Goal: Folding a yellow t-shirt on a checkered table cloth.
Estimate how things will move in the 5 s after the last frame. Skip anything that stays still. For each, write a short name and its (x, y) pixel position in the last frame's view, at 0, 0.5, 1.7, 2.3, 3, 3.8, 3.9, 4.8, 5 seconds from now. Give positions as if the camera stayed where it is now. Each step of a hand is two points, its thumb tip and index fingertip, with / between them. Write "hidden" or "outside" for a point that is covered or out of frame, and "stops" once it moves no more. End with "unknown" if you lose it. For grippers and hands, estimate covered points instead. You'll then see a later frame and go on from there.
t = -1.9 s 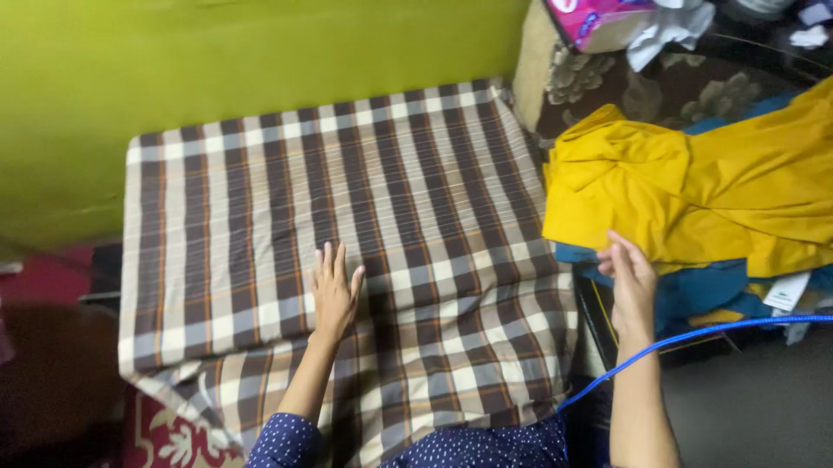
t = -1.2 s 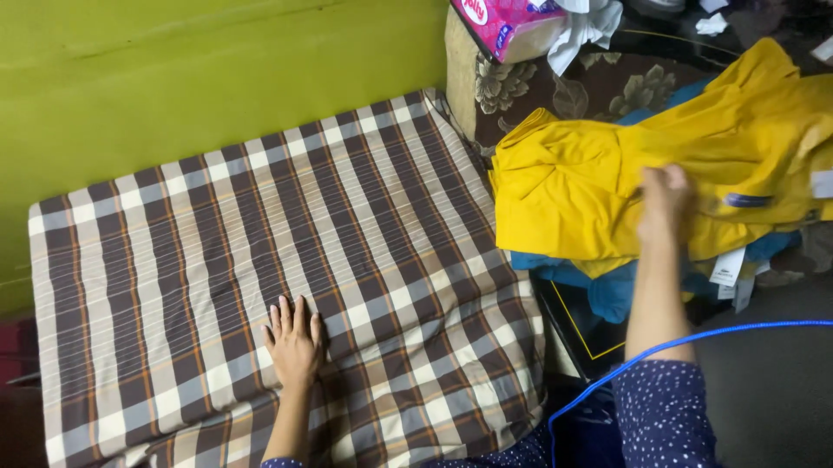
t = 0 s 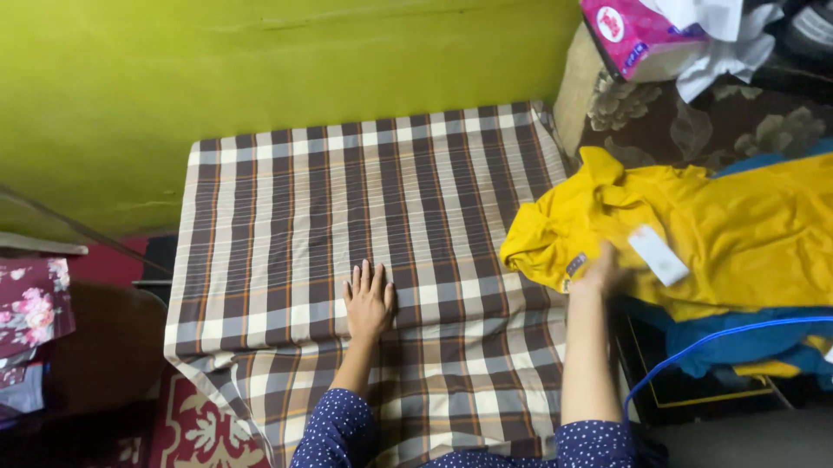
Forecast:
yellow t-shirt with white tag: (612, 227) (443, 231) (392, 196) (411, 229) (399, 174) (405, 186) (408, 182) (410, 200) (410, 206)
left hand: (391, 285)/(381, 265) (278, 262)/(295, 261) (354, 218)/(353, 219) (348, 272)/(358, 270) (296, 138)/(263, 133) (287, 278)/(285, 284) (260, 281)/(260, 289) (301, 261)/(269, 247) (439, 271)/(428, 247)
right hand: (594, 231)/(619, 245) (411, 263)/(406, 242) (441, 198)/(422, 174) (517, 291)/(511, 269) (511, 123)/(539, 97) (527, 197)/(525, 191) (556, 216)/(553, 222) (541, 240)/(540, 220) (445, 259)/(444, 234)

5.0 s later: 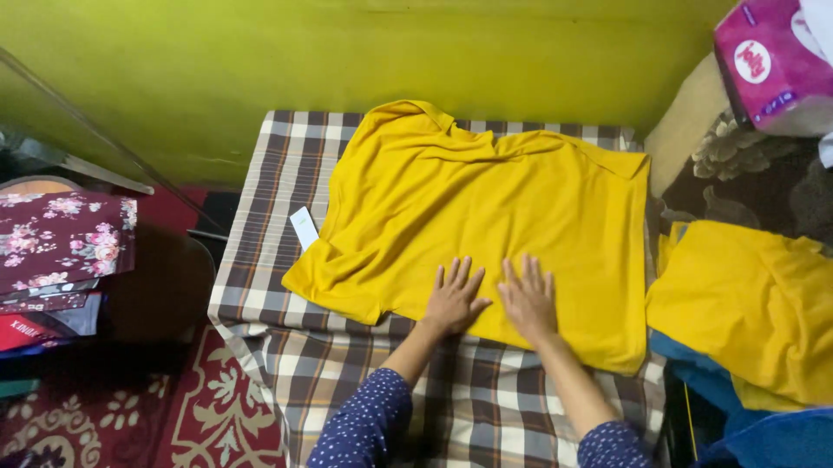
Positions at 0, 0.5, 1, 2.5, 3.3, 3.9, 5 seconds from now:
yellow t-shirt with white tag: (484, 234) (473, 214) (478, 207) (468, 224) (467, 178) (466, 179) (438, 188)
left hand: (492, 301)/(483, 271) (355, 195)/(311, 185) (323, 216)/(281, 206) (372, 216)/(349, 198) (320, 132)/(317, 144) (402, 143)/(386, 128) (479, 201)/(479, 172)
right hand: (500, 288)/(504, 260) (621, 274)/(638, 257) (618, 271)/(630, 253) (578, 250)/(599, 231) (636, 160)/(640, 156) (564, 156)/(583, 142) (534, 176)/(546, 157)

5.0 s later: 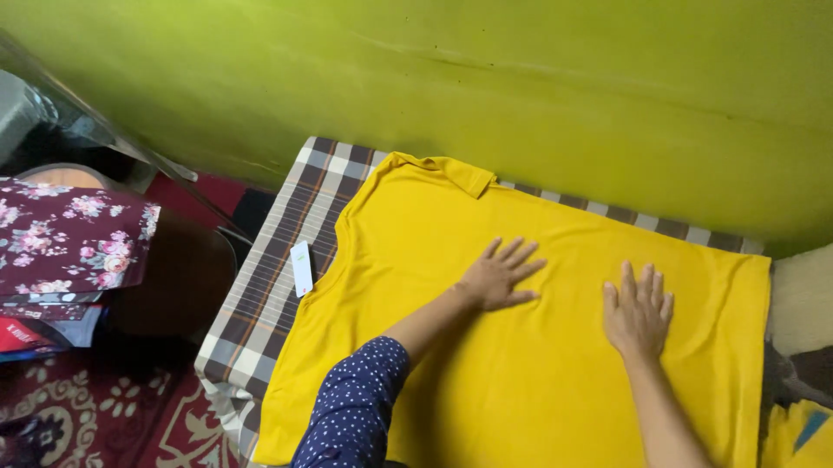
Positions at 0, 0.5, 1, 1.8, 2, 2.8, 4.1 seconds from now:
left hand: (537, 296)/(544, 261) (599, 292)/(597, 259) (361, 231)/(331, 213) (369, 217)/(345, 204) (531, 265)/(530, 239) (529, 310)/(521, 272) (303, 331)/(288, 340)
right hand: (610, 284)/(629, 263) (609, 286)/(628, 265) (608, 287)/(626, 267) (604, 277)/(622, 258) (544, 262)/(553, 238) (613, 318)/(638, 296) (621, 441)/(645, 421)

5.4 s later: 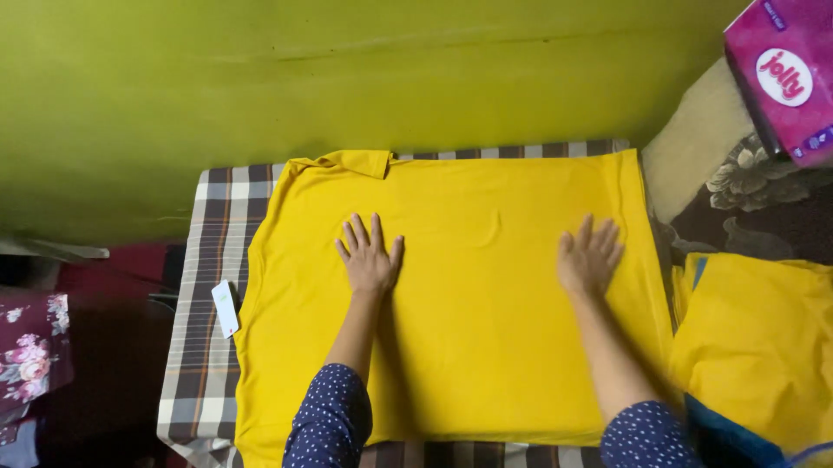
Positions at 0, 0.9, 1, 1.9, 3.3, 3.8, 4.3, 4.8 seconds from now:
left hand: (401, 238)/(375, 217) (556, 341)/(556, 302) (486, 304)/(475, 267) (304, 343)/(275, 323) (483, 352)/(463, 314) (490, 329)/(472, 292) (490, 332)/(472, 294) (381, 321)/(353, 299)
right hand: (565, 235)/(590, 217) (562, 251)/(577, 224) (562, 255)/(578, 228) (570, 304)/(585, 279) (561, 307)/(581, 283) (563, 245)/(590, 226) (535, 210)/(555, 190) (594, 320)/(613, 292)

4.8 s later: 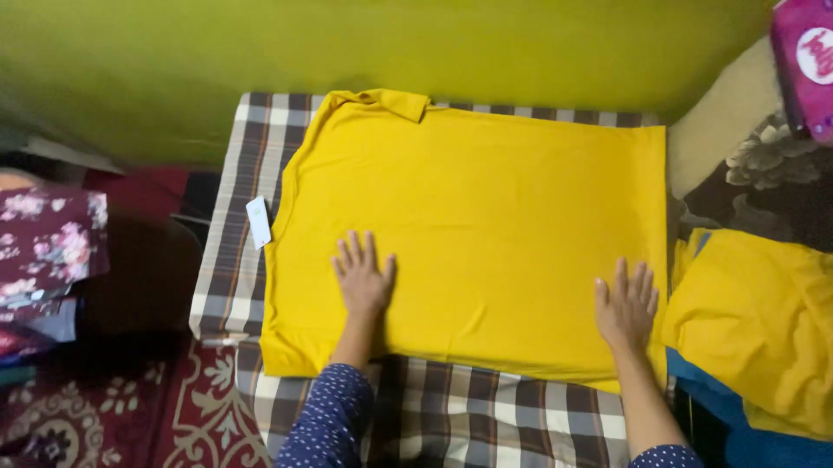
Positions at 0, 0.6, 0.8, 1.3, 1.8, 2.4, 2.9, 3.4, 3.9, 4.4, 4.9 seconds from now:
yellow t-shirt with white tag: (469, 238) (469, 238) (469, 238) (460, 241) (472, 226) (474, 199) (476, 248) (477, 250) (477, 250) (477, 250) (470, 239)
left hand: (393, 258)/(368, 234) (474, 324)/(467, 287) (383, 324)/(369, 293) (312, 356)/(301, 329) (278, 200)/(287, 200) (288, 213)/(277, 226) (284, 269)/(265, 278) (471, 324)/(464, 290) (354, 276)/(317, 257) (346, 261)/(329, 241) (305, 262)/(308, 247)
right hand: (600, 282)/(623, 259) (497, 305)/(509, 275) (575, 329)/(596, 303) (595, 381)/(623, 347) (679, 267)/(696, 294) (634, 255)/(653, 274) (661, 317)/(682, 330) (503, 314)/(517, 281) (559, 299)/(578, 276) (387, 278)/(368, 260) (402, 295)/(392, 278)

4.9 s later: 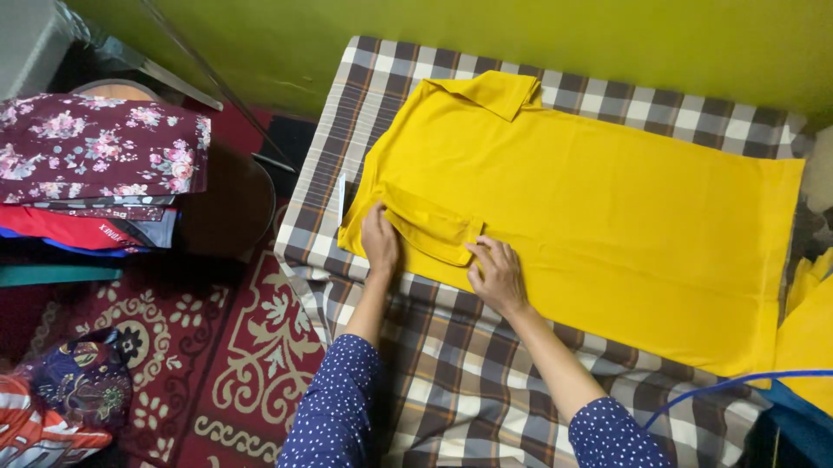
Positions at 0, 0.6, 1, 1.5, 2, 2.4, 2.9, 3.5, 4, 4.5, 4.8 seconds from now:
yellow t-shirt with white tag: (566, 218) (569, 228) (571, 229) (558, 223) (558, 223) (558, 223) (558, 223) (558, 223) (558, 223) (549, 229) (554, 237)
left hand: (382, 216)/(386, 202) (405, 204)/(395, 187) (393, 205)/(365, 186) (442, 215)/(408, 192) (531, 294)/(531, 254) (588, 252)/(588, 220) (594, 200)/(591, 170) (433, 127)/(405, 108) (547, 141)/(540, 118) (526, 142)/(533, 136) (504, 165)/(515, 164)
right hand: (473, 265)/(468, 247) (472, 249)/(464, 221) (464, 255)/(469, 227) (484, 272)/(484, 247) (697, 303)/(730, 289) (619, 263)/(635, 235) (601, 195)/(615, 169) (682, 178)/(707, 163) (681, 169)/(703, 147) (721, 184)/(726, 168) (757, 230)/(748, 223)

